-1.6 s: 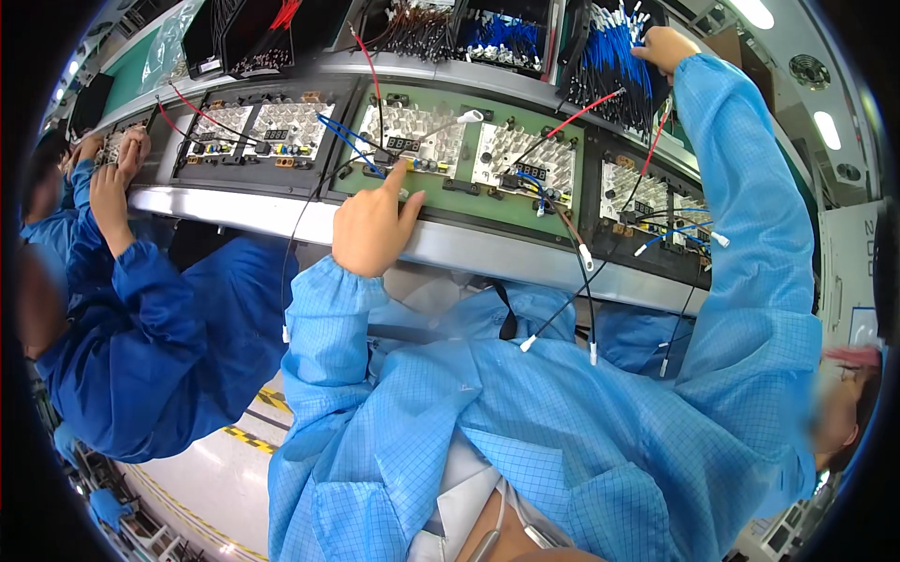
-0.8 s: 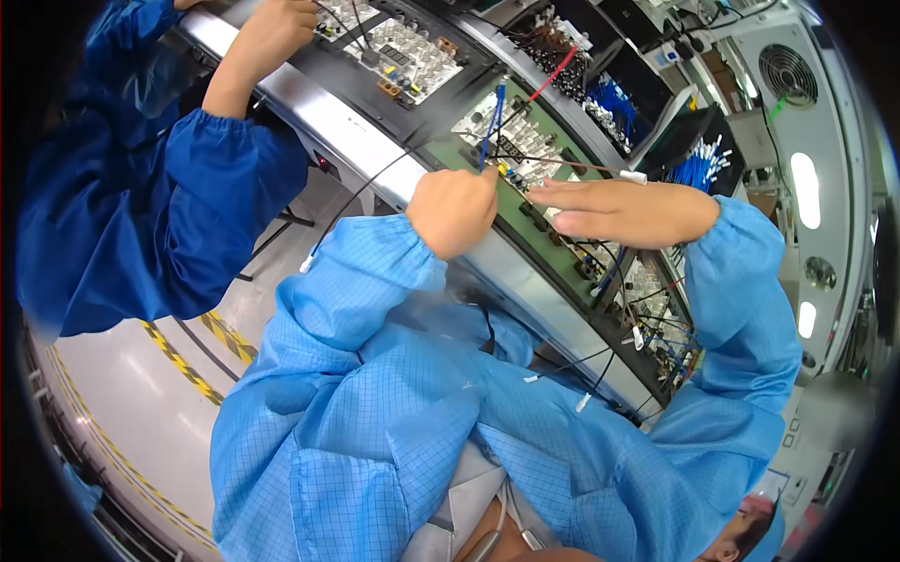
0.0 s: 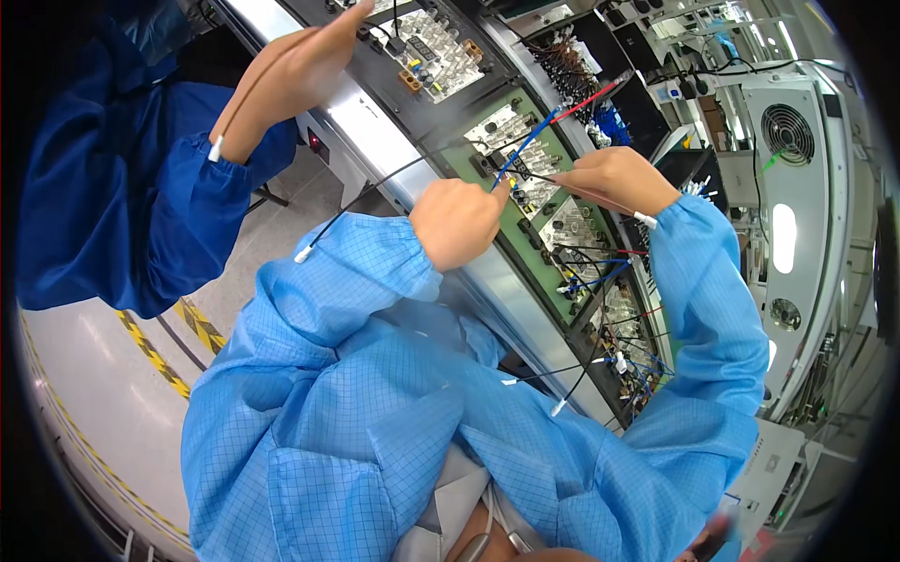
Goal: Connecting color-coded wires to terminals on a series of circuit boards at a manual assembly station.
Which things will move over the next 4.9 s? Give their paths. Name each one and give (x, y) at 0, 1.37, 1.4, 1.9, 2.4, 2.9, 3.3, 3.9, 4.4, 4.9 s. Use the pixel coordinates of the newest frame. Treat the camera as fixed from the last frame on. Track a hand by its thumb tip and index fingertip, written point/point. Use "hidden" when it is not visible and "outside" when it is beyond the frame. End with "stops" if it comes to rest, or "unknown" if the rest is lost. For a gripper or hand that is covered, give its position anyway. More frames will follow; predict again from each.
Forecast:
blue double wire with ring terminal: (526, 143) (534, 150) (533, 149) (530, 150) (528, 150) (527, 152) (526, 151) (541, 159) (532, 177) (532, 177)
left hand: (488, 211)/(500, 181) (483, 218)/(503, 194) (483, 217)/(504, 192) (483, 217)/(505, 194) (479, 224)/(492, 209) (483, 227)/(496, 214) (482, 227)/(484, 222) (481, 227)/(488, 221) (436, 227)/(449, 227) (404, 204)/(416, 204)
right hand: (572, 188)/(556, 174) (545, 192)/(521, 183) (543, 192)/(521, 183) (526, 203)/(522, 188) (542, 193)/(517, 186) (545, 196)/(524, 188) (551, 197)/(523, 188) (578, 215)/(551, 209) (692, 236)/(690, 237) (616, 219)/(628, 230)

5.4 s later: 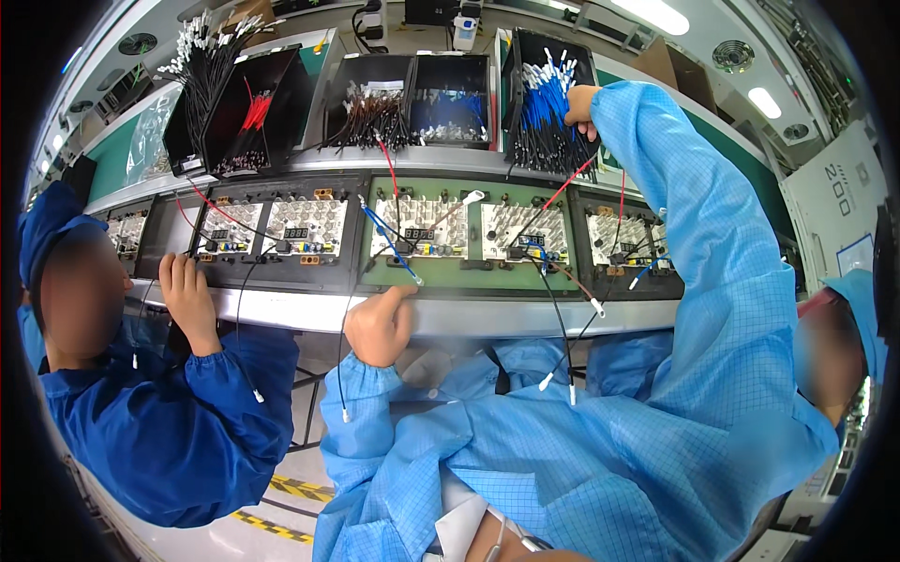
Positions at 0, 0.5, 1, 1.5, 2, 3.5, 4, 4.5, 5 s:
blue wire with white connector: hidden (570, 49) (684, 84) (510, 310) (469, 358) (264, 133) (342, 136) (392, 165) (391, 192)
blue wire with white connector: hidden (575, 45) (687, 84) (597, 343) (567, 404) (705, 397) (707, 384) (718, 372) (721, 372)
left hand: (398, 298)/(409, 290) (394, 302)/(405, 293) (403, 326)/(419, 316) (534, 394)/(555, 356) (512, 432)/(514, 428) (337, 150)/(339, 152) (384, 169)/(376, 167) (411, 190)/(399, 195) (419, 208)/(401, 208)
right hand: (564, 122)/(582, 127) (587, 25)/(592, 37) (731, 15)/(685, 29) (574, 374)/(578, 348) (549, 415)/(554, 401) (719, 412)/(709, 399) (721, 398)/(711, 382) (737, 378)/(723, 375) (736, 382)/(723, 377)

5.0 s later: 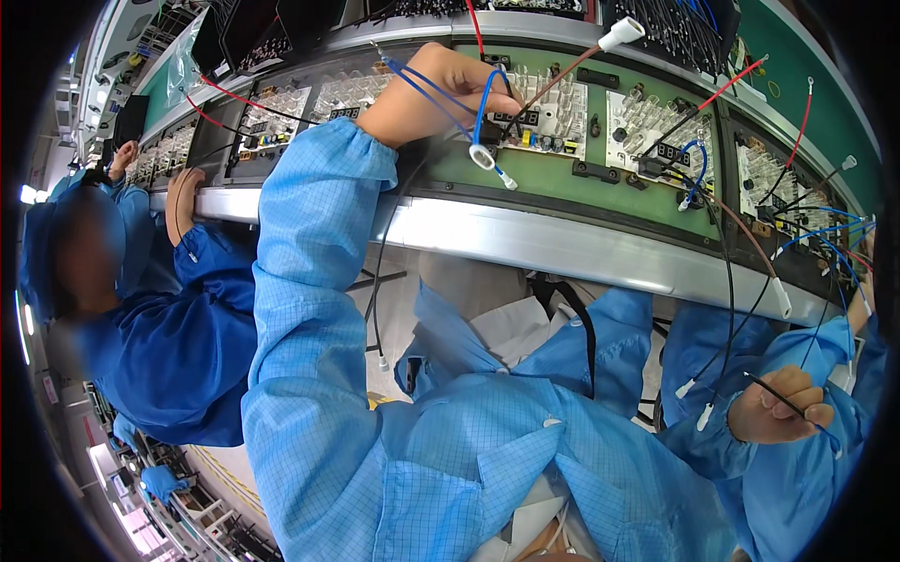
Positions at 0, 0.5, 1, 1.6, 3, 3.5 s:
blue wire with white connector: (488, 90) (520, 128) (424, 180) (444, 191) stops
blue wire with white connector: (804, 416) (818, 402) (791, 198) (719, 154) (767, 215) (767, 215)
left hand: (521, 112)/(499, 110) (516, 122)/(511, 105) (454, 120)/(466, 118) (340, 188)/(339, 217) (418, 175)/(408, 207) (446, 175)/(435, 198)
right hand: (808, 432)/(801, 420) (823, 420)/(816, 414) (735, 180)/(734, 179) (668, 158)/(672, 161) (755, 240)/(762, 202) unknown

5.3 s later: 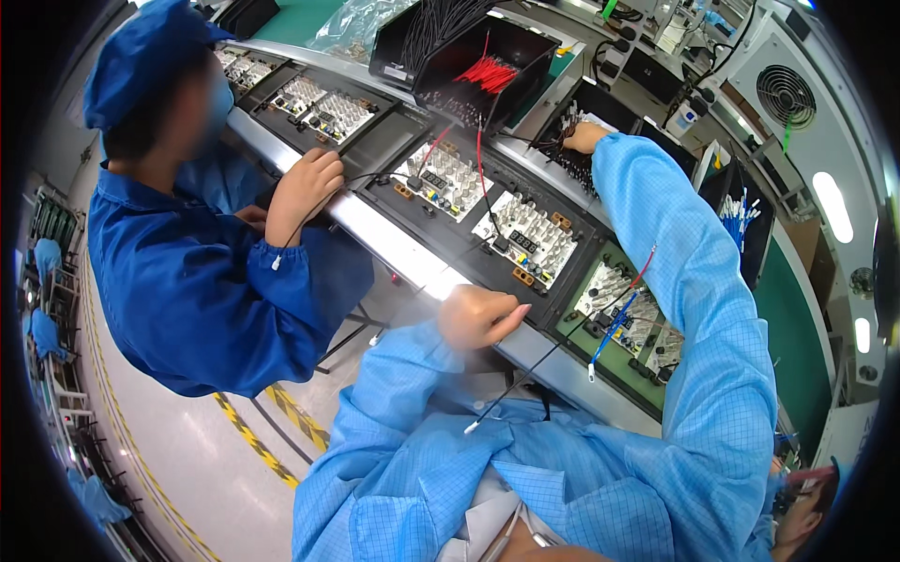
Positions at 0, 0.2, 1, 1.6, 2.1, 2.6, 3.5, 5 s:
brown wire with white connector: hidden (565, 137) (609, 233) (396, 454) (408, 194) (408, 188) (416, 186) (441, 200)
brown wire with white connector: hidden (569, 137) (627, 258) (503, 317) hidden hidden hidden (534, 252)
left hand: (523, 308)/(501, 319) (523, 309)/(501, 320) (492, 327)/(504, 303) (398, 234)/(387, 225) (416, 185)/(417, 181) (409, 189)/(410, 183) (416, 189)/(419, 185) (439, 201)/(437, 191)
right hand: (562, 143)/(575, 142) (570, 136)/(582, 145) (579, 161)/(586, 155) (485, 215)/(495, 185) unknown

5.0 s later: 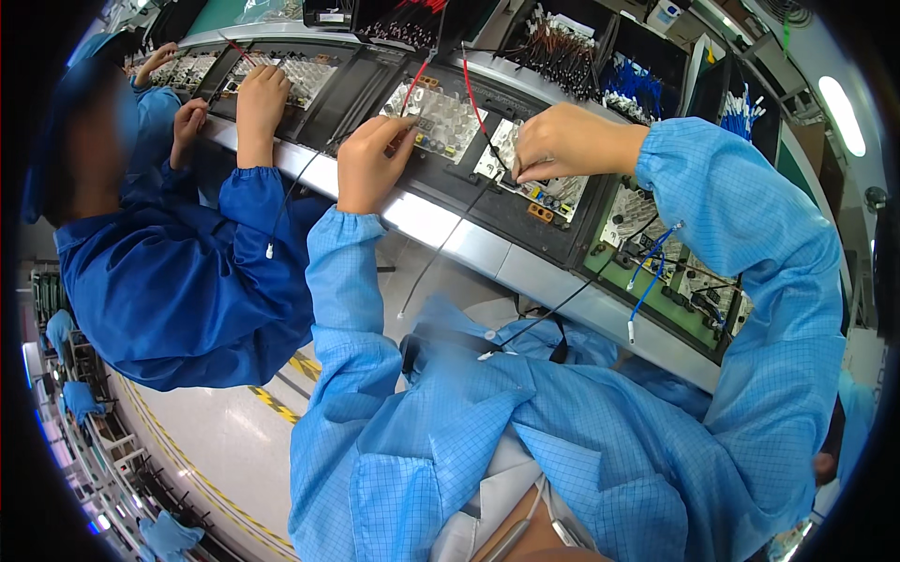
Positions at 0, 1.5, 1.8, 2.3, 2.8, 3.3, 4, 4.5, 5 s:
brown wire with white connector: (401, 126) (450, 99) stops
brown wire with white connector: (517, 162) (530, 190) stops
blue double wire with ring terminal: hidden hidden hidden (653, 66) (645, 62) (646, 72) (649, 71) (666, 28) (651, 29)
left hand: (414, 134)/(409, 124) (414, 151)/(413, 140) (418, 155)/(418, 146) (414, 144)/(415, 138) (420, 144)/(418, 137) (419, 139)/(419, 131) (408, 143)/(409, 136) (416, 149)/(416, 141) (420, 157)/(419, 150)
right hand: (528, 180)/(524, 171) (623, 94)/(644, 101) (629, 100)/(645, 107) (669, 55)/(674, 60) (671, 39)/(686, 55) (647, 87)/(657, 85) (673, 51)/(675, 45) outside outside

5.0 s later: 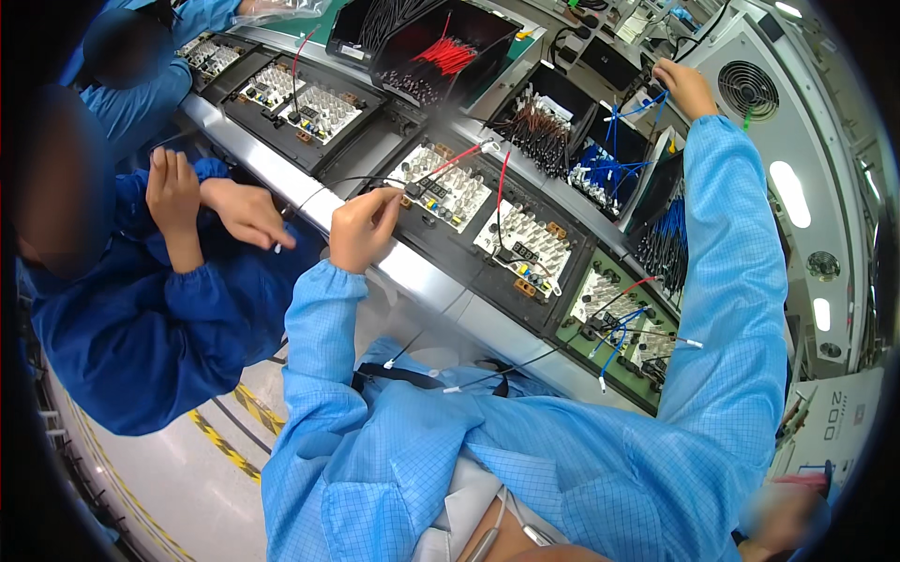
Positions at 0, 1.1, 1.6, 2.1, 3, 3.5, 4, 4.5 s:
blue double wire with ring terminal: (636, 110) (621, 116) hidden hidden (434, 351) (533, 351) (581, 389) (528, 388)
blue double wire with ring terminal: (615, 133) (598, 116) (573, 187) (474, 402) (470, 402) (512, 398) (460, 303) (442, 307)
left hand: (397, 200)/(397, 193) (583, 96)/(581, 93) outside (464, 372)/(467, 354) (430, 398)/(433, 383) (458, 368)/(458, 354) (406, 265)/(401, 254) (445, 337)/(446, 313)
right hand: (656, 69)/(659, 69) (626, 82)/(630, 85) (793, 74)/(786, 69) unknown

